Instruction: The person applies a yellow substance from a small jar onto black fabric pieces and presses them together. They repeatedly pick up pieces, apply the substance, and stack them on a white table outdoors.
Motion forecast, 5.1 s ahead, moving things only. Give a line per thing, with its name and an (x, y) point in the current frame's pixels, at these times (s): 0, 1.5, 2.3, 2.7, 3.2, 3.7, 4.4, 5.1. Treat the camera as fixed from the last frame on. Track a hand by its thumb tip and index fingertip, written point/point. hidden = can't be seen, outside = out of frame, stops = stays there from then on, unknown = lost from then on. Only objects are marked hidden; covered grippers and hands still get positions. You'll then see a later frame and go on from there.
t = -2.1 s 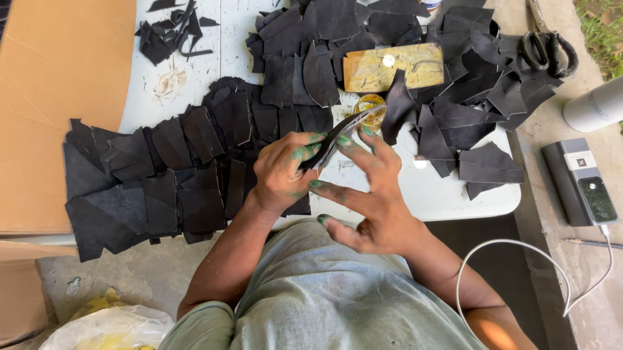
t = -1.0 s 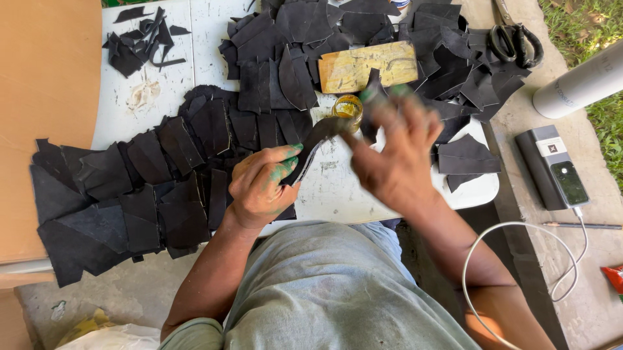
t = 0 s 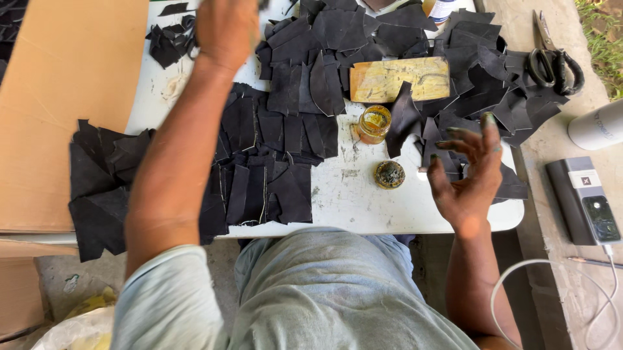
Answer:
small jar of yellow glue: (374, 124) (362, 183) (322, 199) (322, 200) (348, 199) (358, 188) (225, 65) (201, 70)
glue-crusted jar lid: (389, 175) (383, 174) (327, 191) (331, 197) (365, 192) (365, 179) (223, 52) (191, 61)
left hand: (257, 16)/(256, 14) (370, 211)/(370, 175) (330, 233)/(344, 199) (326, 222)/(317, 191) (343, 230)/(357, 196) (355, 210)/(351, 178) (262, 76)/(235, 59) (195, 82)/(160, 67)
right hand: (431, 161)/(484, 120) (369, 194)/(369, 154) (349, 208)/(340, 162) (357, 209)/(350, 189) (348, 232)/(347, 181) (358, 208)/(368, 180) (327, 190)/(346, 161) (369, 171)/(384, 135)

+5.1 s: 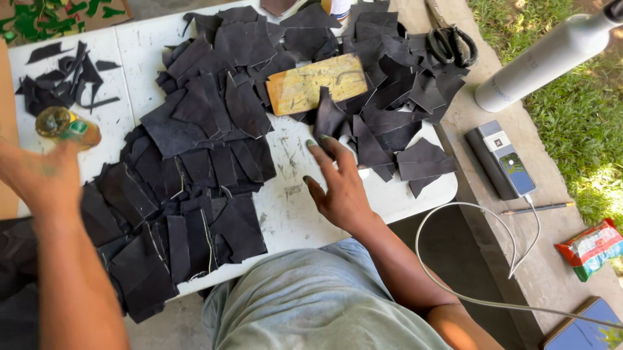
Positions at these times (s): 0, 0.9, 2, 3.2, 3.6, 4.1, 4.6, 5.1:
left hand: (77, 135)/(23, 129) (279, 34)/outside (169, 62)/(128, 28) (185, 93)/(179, 50) (204, 75)/(211, 56) (165, 94)/(219, 43) (199, 81)/(191, 48) (271, 95)/(270, 76)
right hand: (303, 181)/(305, 144) (291, 162)/(297, 95) (228, 192)/(200, 136) (242, 151)/(227, 138) (258, 163)/(247, 141) (294, 161)/(241, 121) (261, 178)/(247, 128) (293, 171)/(275, 160)

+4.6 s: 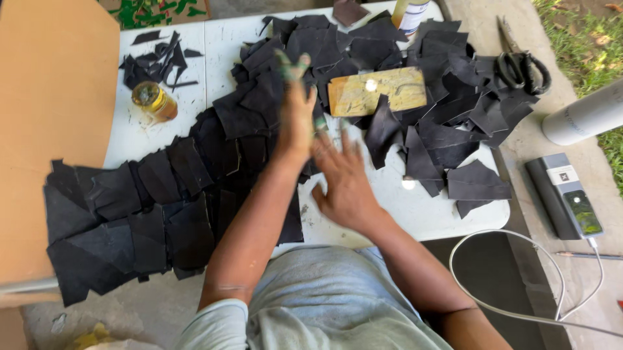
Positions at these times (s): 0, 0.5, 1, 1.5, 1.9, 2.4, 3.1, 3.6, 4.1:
left hand: (292, 80)/(286, 56) (343, 103)/(342, 90) (285, 89)/(310, 53) (294, 79)/(299, 43) (353, 110)/(367, 95) (372, 81)/(351, 37) (312, 86)/(344, 43) (350, 77)/(365, 63) (384, 124)/(401, 117)
right hand: (320, 172)/(318, 127) (349, 173)/(334, 160) (334, 148)/(327, 129) (336, 174)/(331, 127) (354, 169)/(349, 156) (358, 177)/(354, 145) (371, 171)/(361, 137) (359, 195)/(367, 144) (392, 175)/(399, 127)

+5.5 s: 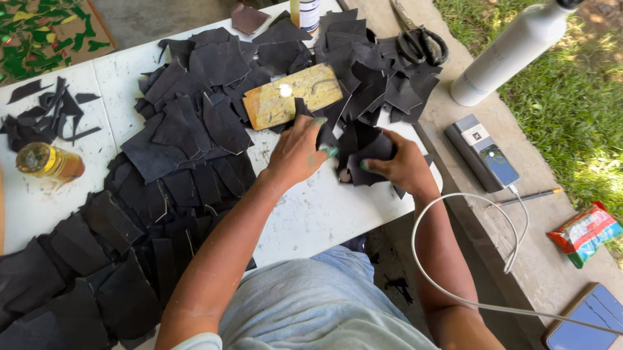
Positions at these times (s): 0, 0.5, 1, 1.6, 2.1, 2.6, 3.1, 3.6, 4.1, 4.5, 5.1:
curved black fabric scrap: (317, 131) (285, 62) hidden hidden hidden hidden hidden hidden hidden hidden hidden
bunch of black fabric scraps: (369, 154) (352, 159) (381, 63) (381, 84) stops
yellowish rectangular template board: (293, 96) (293, 96) (293, 96) (293, 96) (281, 104) (279, 102) (266, 70) (287, 157) (287, 166) (292, 163) (288, 109)
dark purple pen: hidden hidden hidden hidden hidden (280, 128) (296, 154) (252, 81) (320, 147) (383, 129) (370, 134)
left hand: (324, 154)/(321, 121) (262, 78)/(266, 63) (339, 108)/(330, 91) (294, 128)/(289, 122) (281, 135)/(275, 137) (256, 146)/(253, 145) (265, 167)/(269, 160) (222, 104)/(223, 95) (300, 155)/(310, 133) (278, 184)/(284, 145) (288, 130)/(282, 113)
right hand: (363, 161)/(377, 131) (353, 175)/(366, 142) (400, 82)/(402, 58) (351, 144)/(352, 117) (350, 152)/(353, 128) (318, 103)/(301, 90) (316, 47)/(304, 38) (342, 169)/(332, 163) (346, 163)/(333, 136) (386, 138)/(386, 120) (375, 141)/(371, 131)

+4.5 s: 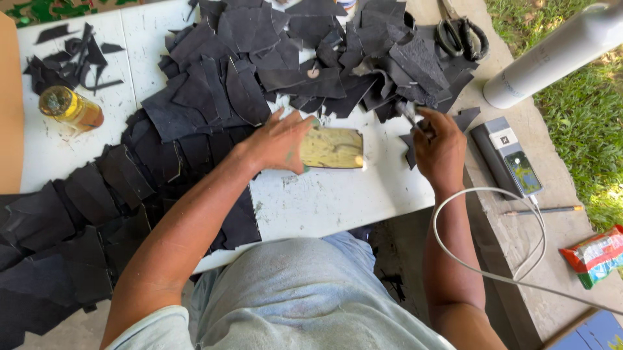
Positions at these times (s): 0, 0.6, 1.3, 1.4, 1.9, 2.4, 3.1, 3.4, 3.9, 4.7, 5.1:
yellowish rectangular template board: (316, 146) (322, 90) stops
dark purple pen: (415, 123) (399, 128) (400, 138) stops
black fabric patchwork strip: (241, 220) (241, 220) (241, 220) (241, 220) (241, 220) (241, 220) (238, 212) (244, 207) (286, 189) (310, 153) (327, 172)
left hand: (299, 165)/(310, 126) (318, 112)/(314, 93) (156, 190)/(143, 169) (166, 209)/(147, 188) (200, 226)/(169, 195) (201, 237)/(175, 199) (194, 233)/(162, 201) (186, 234)/(155, 204) (225, 240)/(191, 205) (285, 189)/(292, 156) (273, 158)/(282, 149)
right hand: (416, 134)/(420, 115) (403, 135)/(401, 124) (319, 172)/(310, 167) (303, 184)/(289, 173) (255, 207)/(256, 184) (246, 214)/(249, 185) (251, 211)/(252, 181) (259, 201)/(250, 182) (306, 185)/(300, 147) (346, 172)/(343, 152) (364, 173)/(361, 157)

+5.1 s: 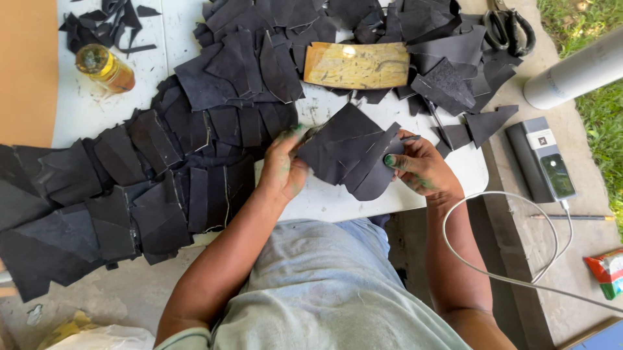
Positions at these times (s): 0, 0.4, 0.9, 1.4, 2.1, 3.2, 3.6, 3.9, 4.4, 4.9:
yellowish rectangular template board: (356, 65) (356, 65) (356, 65) (347, 58) (351, 11) (352, 163) (349, 165) (356, 163) (375, 144) (397, 123)
black fabric patchwork strip: (350, 151) (360, 149) (358, 155) (358, 156) (358, 156) (358, 156) (358, 156) (355, 189) (382, 175) (391, 156)
left hand: (298, 130)/(306, 122) (303, 149)/(293, 143) (311, 167)/(310, 133) (300, 191)/(303, 153) (309, 141)/(302, 109) (304, 158)/(306, 140) (304, 158)/(304, 140) (306, 156)/(309, 134) (302, 133)/(311, 108) (324, 109)/(351, 100)
right hand: (389, 155)/(387, 139) (402, 150)/(400, 131) (400, 145)/(407, 116) (377, 80)/(369, 33) (383, 23)/(389, 9) (403, 191)/(422, 142) (415, 176)/(424, 142) (400, 172)/(417, 149) (428, 154)/(443, 117) (442, 138)/(452, 110)

